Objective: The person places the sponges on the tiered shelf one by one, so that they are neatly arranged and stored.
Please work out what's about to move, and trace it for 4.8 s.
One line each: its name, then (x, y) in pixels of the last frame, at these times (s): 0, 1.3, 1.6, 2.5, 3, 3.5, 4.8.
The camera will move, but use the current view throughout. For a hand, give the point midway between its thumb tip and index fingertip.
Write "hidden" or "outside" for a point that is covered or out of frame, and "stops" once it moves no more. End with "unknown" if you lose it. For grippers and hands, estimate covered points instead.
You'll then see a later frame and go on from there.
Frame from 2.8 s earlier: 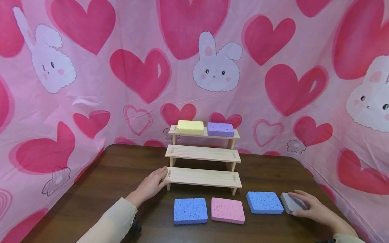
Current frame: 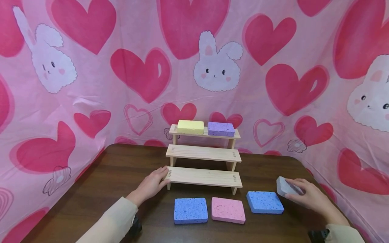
gray sponge: (294, 188) (268, 171) (261, 168) (236, 163) (226, 160) (214, 153) (191, 150)
right hand: (288, 190) (263, 172) (255, 170) (230, 164) (218, 160) (207, 154) (183, 151)

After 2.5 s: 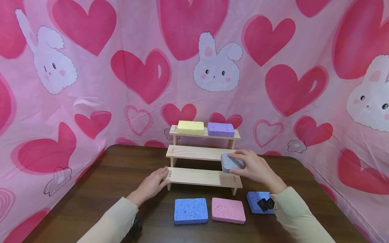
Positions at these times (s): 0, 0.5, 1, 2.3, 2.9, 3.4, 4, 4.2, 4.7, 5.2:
gray sponge: (236, 163) (226, 160) (214, 153) (191, 150) stops
right hand: (229, 165) (218, 161) (207, 155) (184, 151) (182, 150) (184, 150) (187, 152) (187, 153) (187, 152) (193, 150)

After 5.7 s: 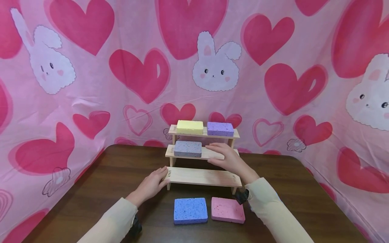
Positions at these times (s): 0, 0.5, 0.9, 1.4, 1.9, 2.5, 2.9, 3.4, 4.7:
blue sponge: (265, 201) (265, 201) (265, 201) (265, 201) (265, 201) (265, 201) (265, 201) (265, 202) (264, 193)
right hand: (207, 155) (223, 160) (233, 164) (245, 166) (257, 178) (265, 195) (266, 202) (266, 203) (267, 194)

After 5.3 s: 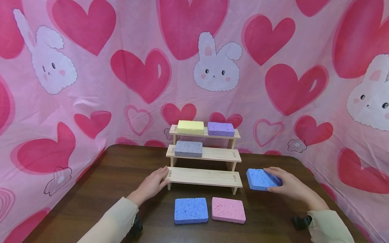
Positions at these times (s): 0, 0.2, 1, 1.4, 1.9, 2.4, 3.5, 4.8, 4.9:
blue sponge: (264, 180) (263, 175) (249, 160) (241, 154) (231, 151) (223, 150) stops
right hand: (267, 181) (265, 177) (252, 161) (243, 155) (233, 151) (226, 151) (221, 152) (226, 153) (226, 154)

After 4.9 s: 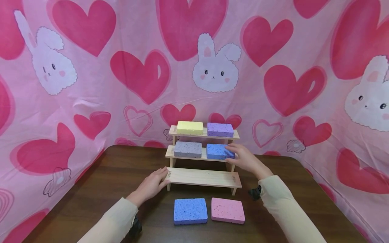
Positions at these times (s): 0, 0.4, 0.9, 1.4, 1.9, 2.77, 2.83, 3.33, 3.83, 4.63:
right hand: (226, 155) (229, 158) (233, 166) (235, 177) (234, 192) (232, 212) (232, 212) stops

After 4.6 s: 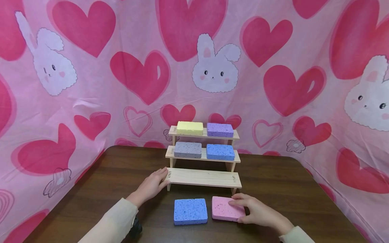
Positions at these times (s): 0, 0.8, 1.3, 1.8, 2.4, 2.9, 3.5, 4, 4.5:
pink sponge: (229, 209) (227, 200) (223, 193) (218, 188) (208, 183) (199, 179) (192, 176) (190, 176) (189, 175)
right hand: (233, 215) (233, 206) (229, 199) (223, 193) (213, 186) (203, 183) (195, 180) stops

